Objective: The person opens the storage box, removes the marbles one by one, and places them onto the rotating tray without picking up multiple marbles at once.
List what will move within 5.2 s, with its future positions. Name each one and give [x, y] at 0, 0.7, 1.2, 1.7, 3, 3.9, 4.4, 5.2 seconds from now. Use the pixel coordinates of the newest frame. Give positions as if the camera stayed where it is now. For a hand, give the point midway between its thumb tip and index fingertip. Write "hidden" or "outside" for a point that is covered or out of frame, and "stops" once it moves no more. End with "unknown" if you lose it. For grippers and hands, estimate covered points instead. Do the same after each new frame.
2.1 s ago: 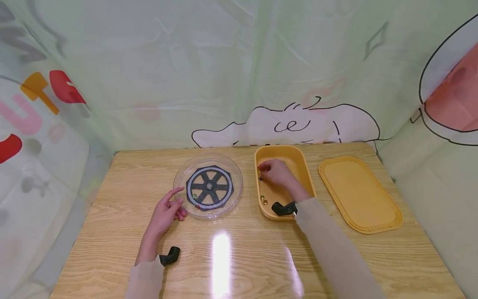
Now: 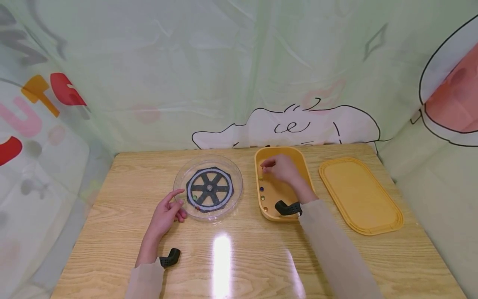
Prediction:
clear whitish marble: [263, 169] [250, 167] [228, 178] [218, 185] hidden [192, 205] stops
right hand: [272, 169] [260, 166] [238, 178] [229, 185] [259, 162] [271, 171] [270, 177] [271, 178]

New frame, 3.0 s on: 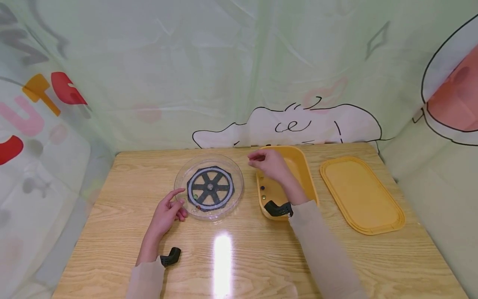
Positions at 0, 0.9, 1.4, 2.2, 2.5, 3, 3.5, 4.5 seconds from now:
yellow marble: [262, 178] [262, 178] [261, 176] [261, 176] [261, 173] [263, 165] [252, 167] [217, 187]
right hand: [259, 161] [271, 170] [271, 176] [272, 177] [273, 174] [274, 166] [262, 168] [229, 189]

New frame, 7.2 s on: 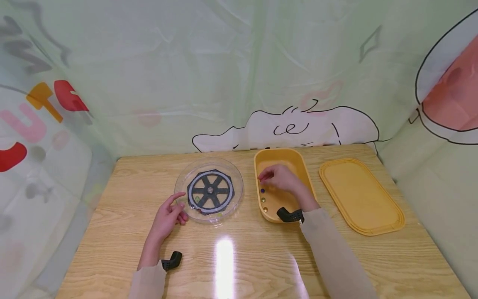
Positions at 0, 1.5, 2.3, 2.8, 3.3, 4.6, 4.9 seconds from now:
bright blue marble: [263, 190] [263, 185] [261, 180] [247, 180] [234, 184] hidden [222, 208]
right hand: [271, 182] [274, 187] [271, 180] [258, 182] [244, 184] [233, 192] [240, 186]

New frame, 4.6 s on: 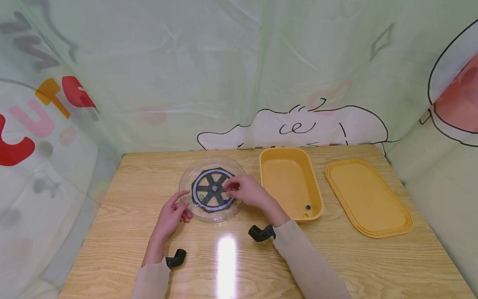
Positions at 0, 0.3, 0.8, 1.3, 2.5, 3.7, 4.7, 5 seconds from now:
greenish glass marble: [269, 205] [269, 205] [269, 205] [269, 205] [269, 205] [269, 205] [269, 195] [269, 192]
right hand: [237, 191] [244, 185] [267, 178] [278, 187] [282, 205] [280, 207] [281, 196] [279, 193]

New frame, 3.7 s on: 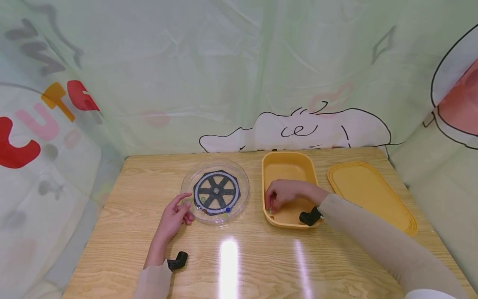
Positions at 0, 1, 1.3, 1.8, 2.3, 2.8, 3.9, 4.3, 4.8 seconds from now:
greenish glass marble: [270, 208] [271, 197] [270, 195] [262, 187] [248, 185] [240, 186] hidden hidden hidden
right hand: [282, 210] [282, 198] [281, 195] [274, 189] [260, 186] [252, 188] [252, 184] [272, 164] [281, 167]

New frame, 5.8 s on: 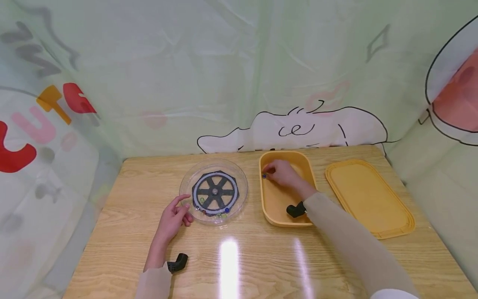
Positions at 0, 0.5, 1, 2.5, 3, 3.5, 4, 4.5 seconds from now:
amber glass marble: [265, 172] [266, 172] [265, 168] [238, 182] [230, 193] hidden hidden hidden
right hand: [276, 174] [276, 174] [275, 171] [248, 182] [240, 192] [247, 184] [268, 169] [280, 163]

